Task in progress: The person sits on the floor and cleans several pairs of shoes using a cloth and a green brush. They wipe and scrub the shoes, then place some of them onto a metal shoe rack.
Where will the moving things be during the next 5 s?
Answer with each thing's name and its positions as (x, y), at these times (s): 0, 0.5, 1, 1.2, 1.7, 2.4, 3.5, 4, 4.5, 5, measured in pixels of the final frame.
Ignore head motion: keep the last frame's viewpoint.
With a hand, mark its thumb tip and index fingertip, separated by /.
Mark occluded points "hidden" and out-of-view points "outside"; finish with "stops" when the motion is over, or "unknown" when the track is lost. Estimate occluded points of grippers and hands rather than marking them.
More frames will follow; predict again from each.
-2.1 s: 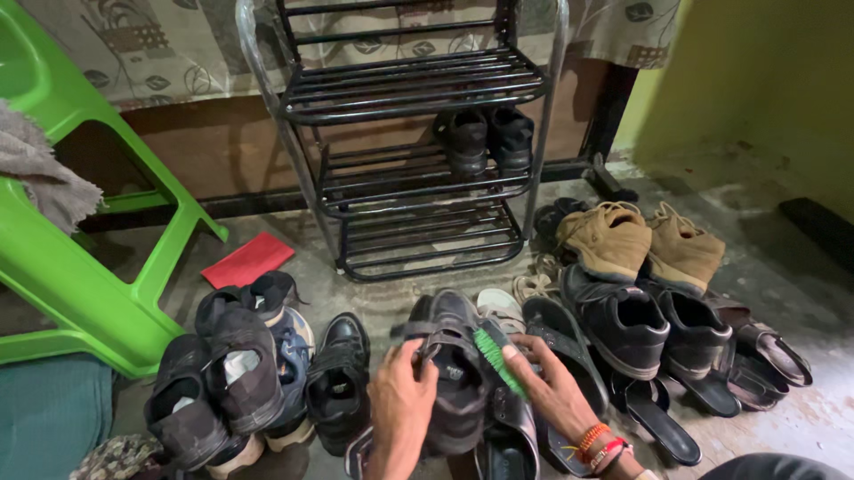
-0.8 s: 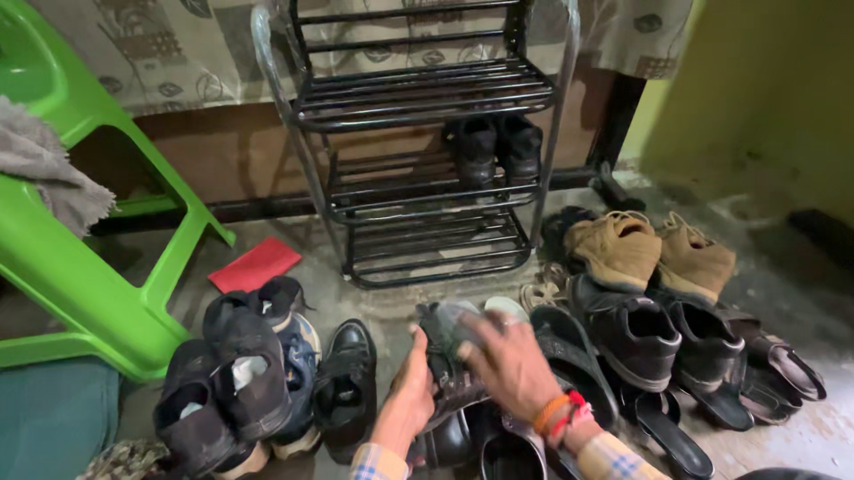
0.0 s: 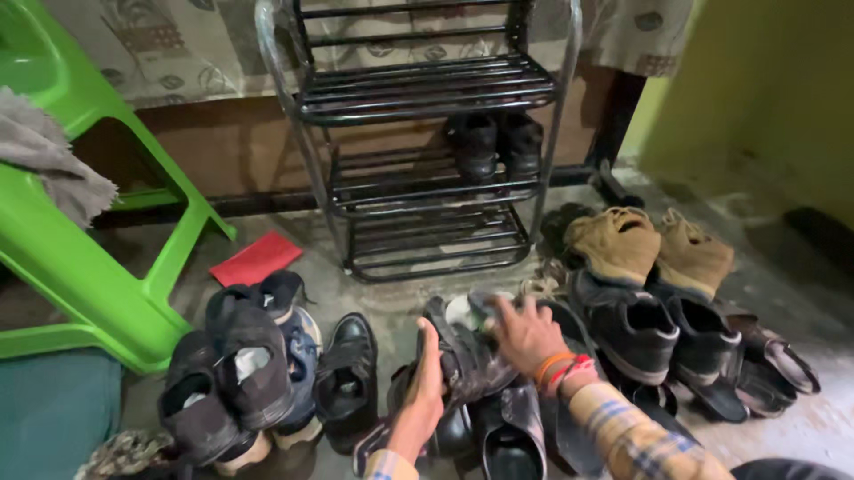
black velcro-strap shoe: (464, 363) (452, 375) (455, 362) (455, 367) (446, 368) (435, 369) (453, 355) (491, 343) (449, 360) (462, 333)
green-bristled scrub brush: (491, 312) (469, 315) (485, 323) (491, 308) (495, 333) (469, 334) (555, 312) (398, 362) (532, 323) (537, 295)
left hand: (418, 327)/(448, 351) (418, 344)/(446, 345) (435, 366)/(432, 319) (416, 340)/(438, 339) (463, 353)/(464, 393) (484, 394)/(473, 376) (480, 407)/(469, 385) (474, 394)/(470, 357) (486, 406)/(476, 366) (409, 324)/(443, 307)
right hand: (493, 329)/(494, 301) (467, 347)/(468, 310) (484, 344)/(489, 308) (483, 337)/(490, 302) (494, 369)/(485, 323) (495, 379)/(470, 339) (564, 338)/(555, 300) (420, 398)/(395, 362) (538, 353)/(528, 310) (538, 332)/(538, 291)

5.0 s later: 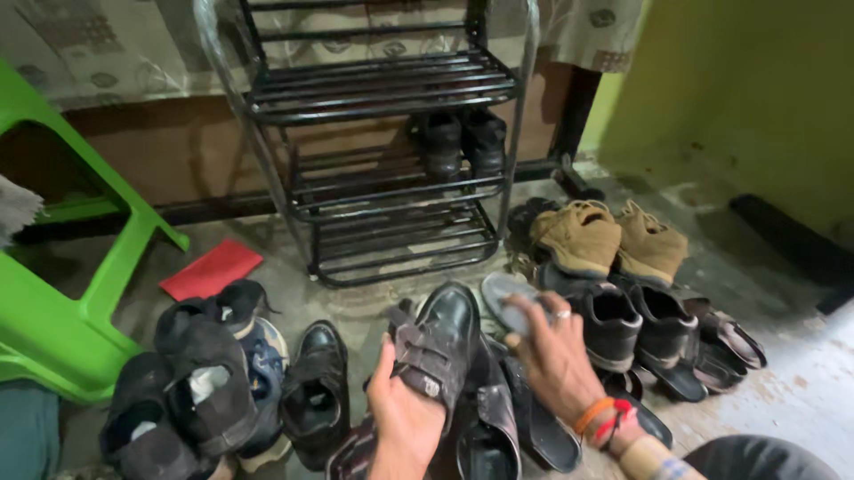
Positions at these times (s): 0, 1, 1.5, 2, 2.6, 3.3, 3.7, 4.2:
black velcro-strap shoe: (438, 347) (463, 336) (466, 343) (430, 361) (428, 371) (438, 352) (437, 343) (447, 351)
green-bristled scrub brush: (511, 303) (450, 368) (463, 375) (452, 307) (448, 338) (473, 280) (493, 420) (491, 339)
left hand: (383, 341)/(417, 320) (386, 347)/(441, 343) (378, 346)/(449, 341) (406, 340)/(439, 333) (405, 346)/(436, 341) (390, 354)/(417, 342) (401, 348)/(429, 341) (462, 374)/(458, 380)
right hand: (514, 340)/(511, 298) (452, 410)/(450, 362) (461, 418)/(450, 366) (439, 332)/(433, 292) (440, 370)/(434, 328) (461, 307)/(469, 264) (473, 457)/(478, 398) (486, 367)/(493, 325)

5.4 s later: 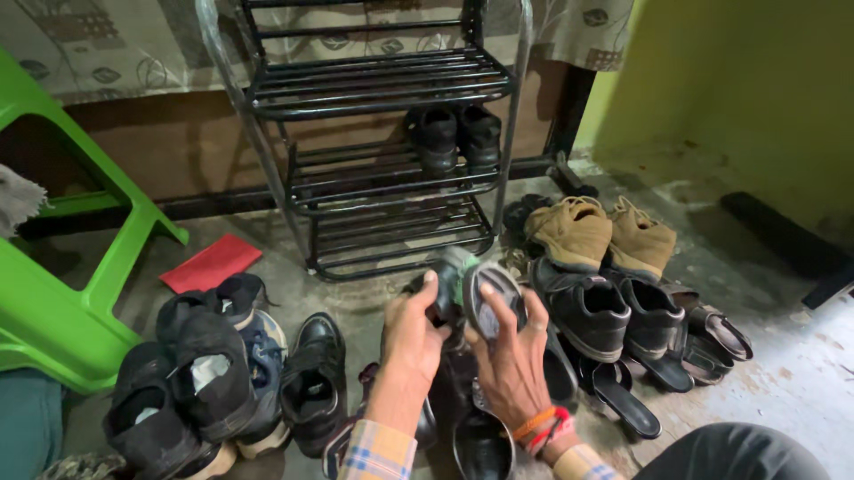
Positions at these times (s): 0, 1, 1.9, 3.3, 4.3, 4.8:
black velcro-strap shoe: (447, 307) (427, 316) (413, 306) (428, 318) (430, 302) (429, 298)
green-bristled scrub brush: (487, 296) (457, 304) (438, 269) (433, 239) (465, 287) (472, 331)
left hand: (430, 277)/(434, 281) (404, 277)/(410, 279) (386, 276)/(410, 278) (384, 279)/(438, 279) (376, 279)/(423, 281) (375, 279)/(427, 283)
right hand: (469, 331)/(487, 283) (442, 338)/(455, 293) (426, 304)/(439, 261) (424, 281)/(432, 238) (450, 321)/(464, 281) (453, 364)/(467, 324)

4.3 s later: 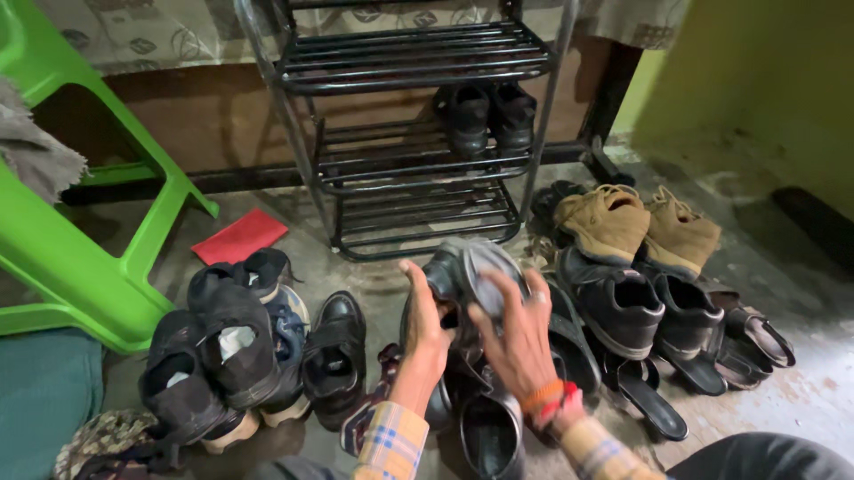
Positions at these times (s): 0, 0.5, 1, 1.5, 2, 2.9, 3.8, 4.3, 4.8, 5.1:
black velcro-strap shoe: (454, 293) (453, 289) (457, 289) (463, 302) (486, 326) (472, 358) (350, 315) (470, 335) (491, 358) (491, 341)
green-bristled scrub brush: (491, 280) (498, 325) (499, 339) (512, 267) (561, 302) (524, 344) (548, 342) stops
red and navy striped cloth: (370, 403) (370, 403) (370, 403) (370, 403) (370, 403) (370, 403) (369, 407) (506, 313) (525, 298) (530, 338)
left hand: (401, 267)/(447, 271) (399, 267)/(451, 274) (403, 263)/(450, 273) (419, 278)/(447, 284) (493, 289)/(487, 262) (446, 345)/(451, 345) (311, 330)/(320, 318) (429, 319)/(463, 315) (458, 328)/(500, 330) (451, 318)/(492, 320)
right hand: (474, 314)/(490, 273) (475, 358)/(492, 318) (480, 370)/(497, 329) (486, 298)/(511, 259) (542, 340)/(565, 296) (548, 325)/(527, 333) (396, 412)/(389, 382) (511, 326)/(511, 295) (511, 298)/(518, 274) (514, 349)/(524, 322)

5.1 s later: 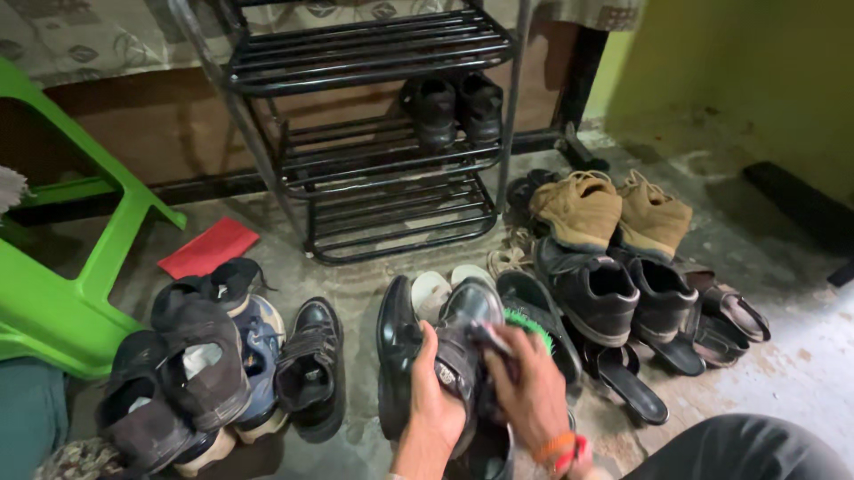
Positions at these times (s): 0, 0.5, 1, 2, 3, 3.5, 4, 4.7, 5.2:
black velcro-strap shoe: (463, 344) (442, 320) (455, 323) (434, 329) (425, 317) (416, 346) (435, 358) (405, 344) (402, 342)
red and navy striped cloth: (494, 344) (475, 380) (494, 297) (519, 334) (456, 372) (510, 328) (492, 364) (462, 356) (444, 367)
left hand: (422, 324)/(464, 322) (395, 313)/(428, 305) (471, 336)/(483, 336) (415, 330)/(438, 319) (398, 315)/(434, 318) (460, 371)/(453, 345) (412, 341)/(434, 330) (458, 368)/(450, 350) (428, 361)/(427, 330)
right hand: (486, 352)/(495, 324) (476, 395)/(484, 366) (506, 306)/(503, 280) (523, 341)/(511, 314) (457, 379)/(459, 361) (438, 309)/(434, 296) (461, 357)/(445, 341) (410, 307)/(413, 291) (417, 346)/(419, 333)

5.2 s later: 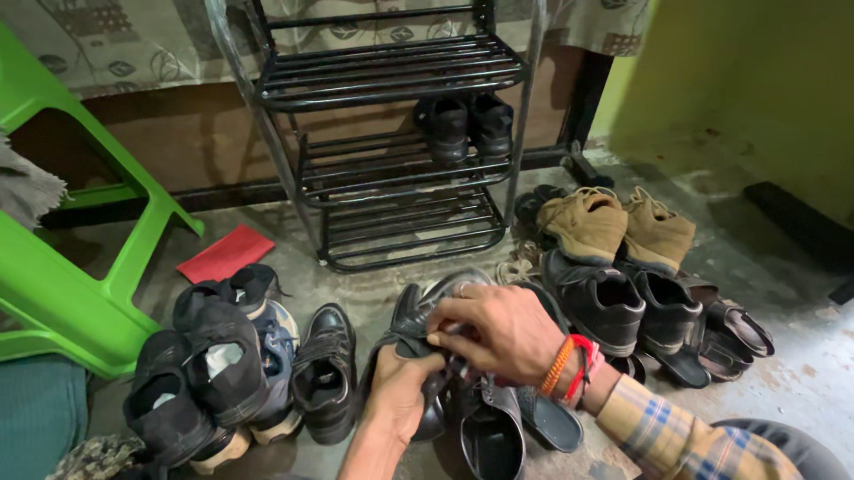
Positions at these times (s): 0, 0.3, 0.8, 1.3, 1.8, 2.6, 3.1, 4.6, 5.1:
black velcro-strap shoe: (420, 340) (437, 318) (418, 324) (397, 306) (394, 345) (367, 336) (368, 347) (438, 306) (450, 318)
red and navy striped cloth: (464, 357) (464, 384) (484, 318) (456, 331) (476, 310) (444, 267) (462, 252) (465, 223) (479, 201)
left hand: (445, 358)/(444, 329) (404, 318)/(430, 309) (416, 329)/(425, 311) (415, 344)/(415, 325) (459, 366)/(453, 353) (443, 357)/(446, 342) (460, 343)/(452, 329) (421, 299)/(447, 282) (438, 319)/(451, 299)
right hand: (438, 340)/(439, 328) (434, 352)/(439, 339) (492, 294)/(490, 279) (500, 345)/(469, 328) (490, 297)/(452, 278) (440, 342)/(410, 324) (458, 329)/(415, 306) (467, 234)/(468, 195) (476, 208)/(479, 165)

